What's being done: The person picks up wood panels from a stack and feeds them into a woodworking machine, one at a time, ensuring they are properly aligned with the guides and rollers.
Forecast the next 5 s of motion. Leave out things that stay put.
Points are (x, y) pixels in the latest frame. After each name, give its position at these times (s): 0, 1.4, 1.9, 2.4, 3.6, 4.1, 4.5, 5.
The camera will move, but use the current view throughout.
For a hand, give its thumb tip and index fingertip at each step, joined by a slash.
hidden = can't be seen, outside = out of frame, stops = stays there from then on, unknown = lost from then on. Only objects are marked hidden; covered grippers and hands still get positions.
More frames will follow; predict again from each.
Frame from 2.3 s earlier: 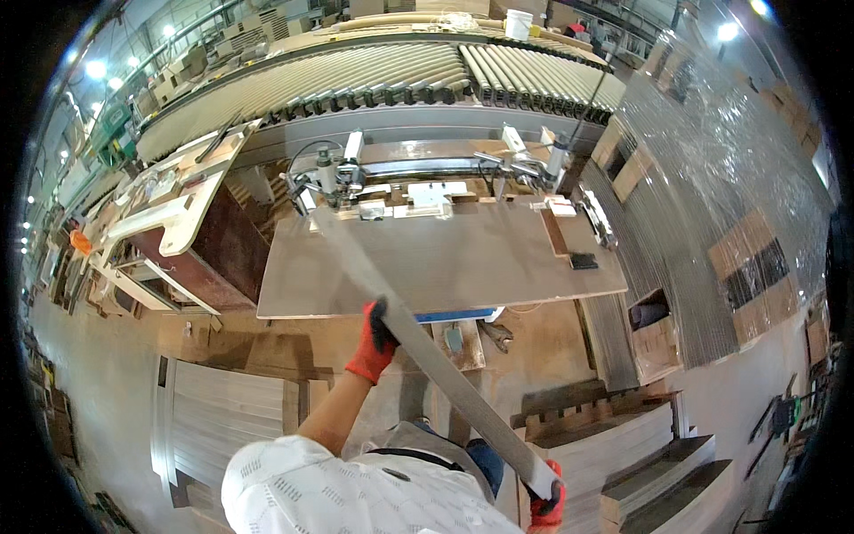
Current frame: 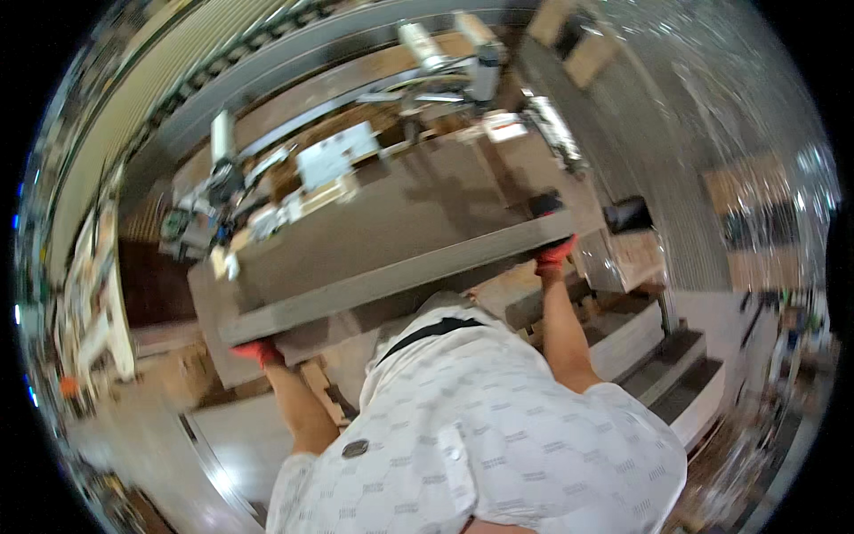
stack of grey wood strips: (407, 275) (407, 267) (433, 283) (444, 285) (440, 265) (405, 274) (416, 266) (401, 275)
grey wood strip: hidden (389, 214) (357, 185) (365, 198) (367, 180) (362, 183) (353, 182) (363, 181)
left hand: (234, 325)/(236, 312) (365, 246)/(353, 215) (339, 200)/(329, 181) (362, 191)/(345, 183) (377, 182)/(358, 170) (369, 181)/(348, 174) (362, 186)/(343, 177) (370, 186)/(352, 172)
right hand: (584, 235)/(569, 218) (532, 252)/(538, 252) (539, 250)/(538, 256) (529, 230)/(530, 236) (506, 188)/(513, 188) (539, 249)/(545, 238) (417, 287)/(417, 250) (424, 283)/(421, 247)

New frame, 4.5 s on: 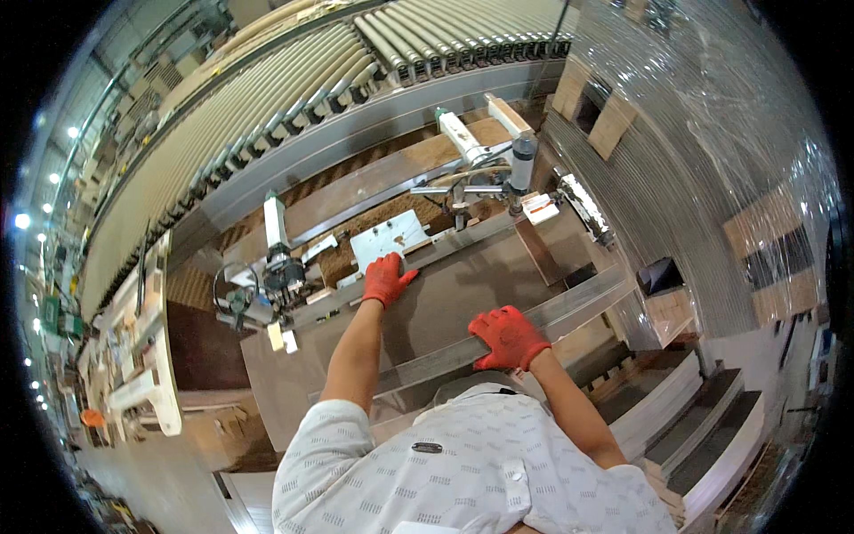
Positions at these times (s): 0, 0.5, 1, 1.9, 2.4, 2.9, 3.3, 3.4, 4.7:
stack of grey wood strips: (474, 347) (460, 356) (464, 351) (462, 354) (475, 349) (470, 352) (452, 363) stops
grey wood strip: (403, 266) (411, 265) (409, 257) (442, 326) stops
left hand: (417, 274)/(398, 265) (424, 273)/(406, 260) (418, 271)/(405, 256) (479, 345)/(464, 326) (402, 304)/(390, 284) (402, 280)/(392, 265) (423, 275)/(404, 266) stops
right hand: (477, 367)/(476, 334) (483, 362)/(479, 331) (483, 360)/(480, 329) (486, 356)/(481, 328) (468, 334)/(471, 309) (473, 333)/(479, 316) (487, 329)/(490, 318) stops

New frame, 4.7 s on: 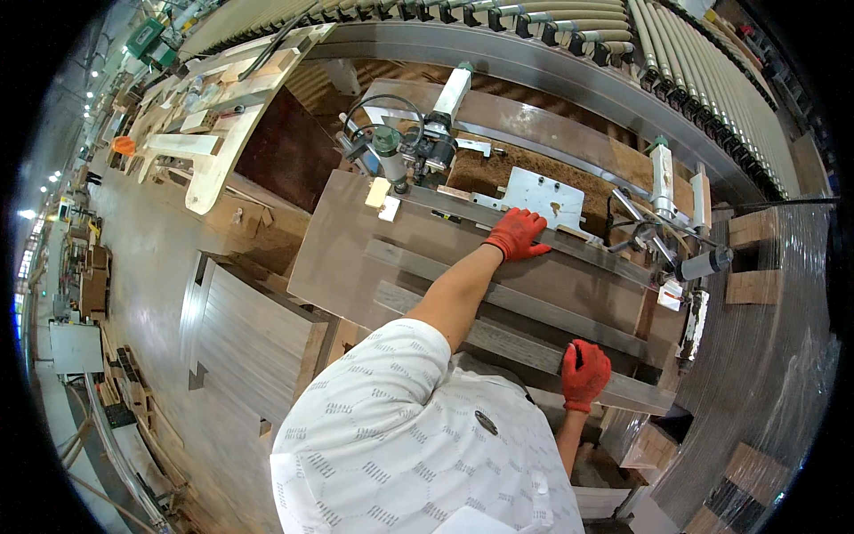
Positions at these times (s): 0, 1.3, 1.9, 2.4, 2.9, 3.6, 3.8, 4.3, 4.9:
stack of grey wood strips: (523, 348) (523, 348) (517, 345) (508, 340) (514, 339) (530, 360) stops
grey wood strip: (534, 234) (538, 232) (546, 291) (520, 297) (501, 301) stops
grey wood strip: hidden hidden hidden hidden hidden (550, 356) (562, 363) (555, 276) (541, 236)
left hand: (547, 249)/(538, 227) (535, 245)/(535, 222) (523, 290)/(536, 267) (504, 311)/(514, 290) (485, 304)/(497, 288) (527, 370)/(549, 344) (530, 368)/(546, 342) (533, 290)/(542, 266) (533, 245)/(533, 224)
right hand: (571, 346)/(577, 344) (562, 347)/(568, 347) (561, 346)/(567, 347) (561, 343)/(567, 344) (565, 355)/(575, 346) (557, 369)/(576, 351) (583, 388)/(601, 383) (570, 390)/(586, 387) (564, 354)/(576, 347)

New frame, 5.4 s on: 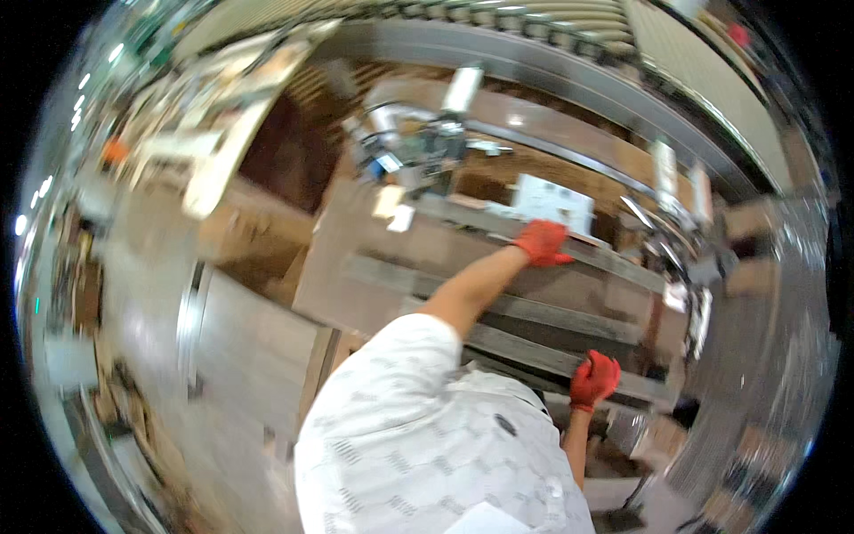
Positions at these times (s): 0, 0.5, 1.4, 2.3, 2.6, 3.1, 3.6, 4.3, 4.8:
stack of grey wood strips: (540, 356) (540, 356) (540, 356) (550, 377) (555, 374) (541, 356) (547, 365) (537, 370) (552, 375)
grey wood strip: (547, 244) (543, 242) (553, 242) (562, 250) (564, 247) (568, 251) (582, 255) (567, 255) (587, 266)
left hand: (567, 263)/(556, 238) (570, 263)/(557, 240) (565, 258)/(551, 236) (568, 263)/(554, 239) (558, 256)/(548, 232) (550, 251)/(552, 229) (545, 250)/(550, 229) (559, 262)/(560, 239) (560, 270)/(562, 250)
right hand: (587, 364)/(590, 356) (593, 361)/(595, 353) (561, 395)/(578, 382) (583, 403)/(592, 383) (588, 395)/(598, 367) (564, 381)/(573, 356) (559, 393)/(572, 369) (571, 405)/(585, 383) (566, 400)/(578, 377)

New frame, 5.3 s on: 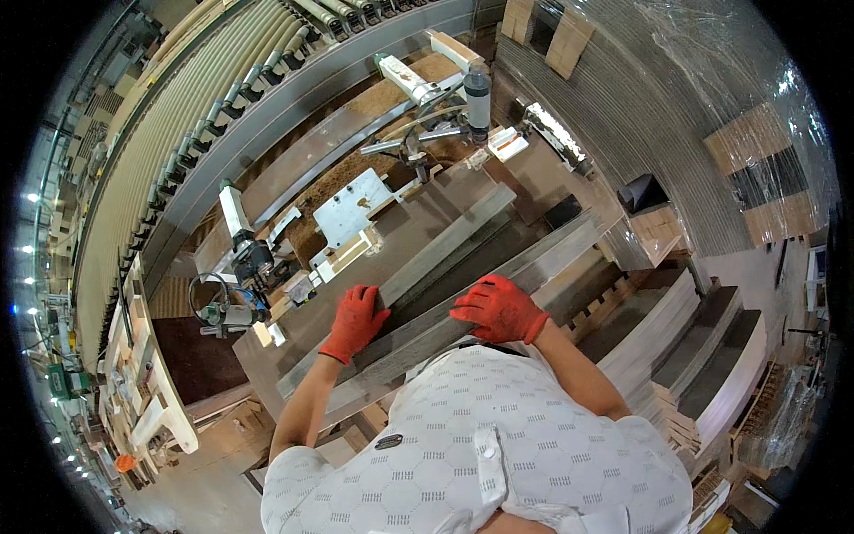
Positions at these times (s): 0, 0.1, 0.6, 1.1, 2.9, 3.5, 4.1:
stack of grey wood strips: (451, 318) (448, 318) (443, 321) (443, 311) (472, 287) (467, 292) (469, 282)
grey wood strip: (398, 286) (400, 295) (400, 288) (421, 291) stops
left hand: (386, 314)/(376, 289) (386, 323)/(376, 296) (381, 319)/(375, 297) (418, 315)/(403, 283) (385, 229)/(364, 229) stops
right hand: (472, 334)/(454, 315) (471, 334)/(451, 315) (468, 330)/(448, 312) (464, 319)/(445, 296) (467, 309)/(455, 284) stops

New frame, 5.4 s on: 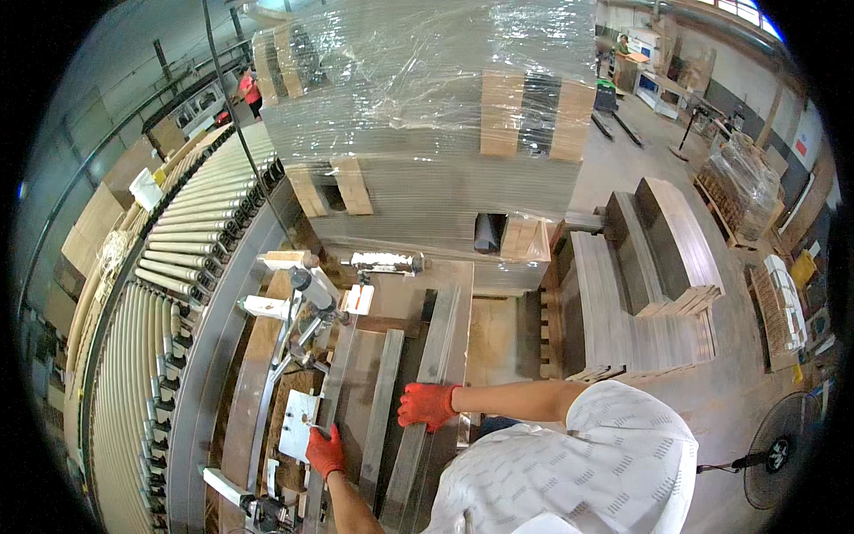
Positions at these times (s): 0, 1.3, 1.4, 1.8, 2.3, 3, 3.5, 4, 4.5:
stack of grey wood strips: (423, 407) (422, 435) (420, 435) (419, 438) (426, 435) (428, 431) (420, 449) (421, 442) (421, 436)
grey wood strip: (326, 417) (324, 433) (324, 431) (325, 430) (327, 428) (331, 432) (327, 440) (328, 438) (333, 433)
left hand: (334, 426)/(321, 436) (336, 438)/(319, 435) (336, 438)/(319, 434) (334, 439)/(316, 434) (340, 433)/(319, 433) (345, 424)/(325, 428) (338, 464)/(318, 459) (339, 454)/(316, 450) (340, 455)/(320, 450)

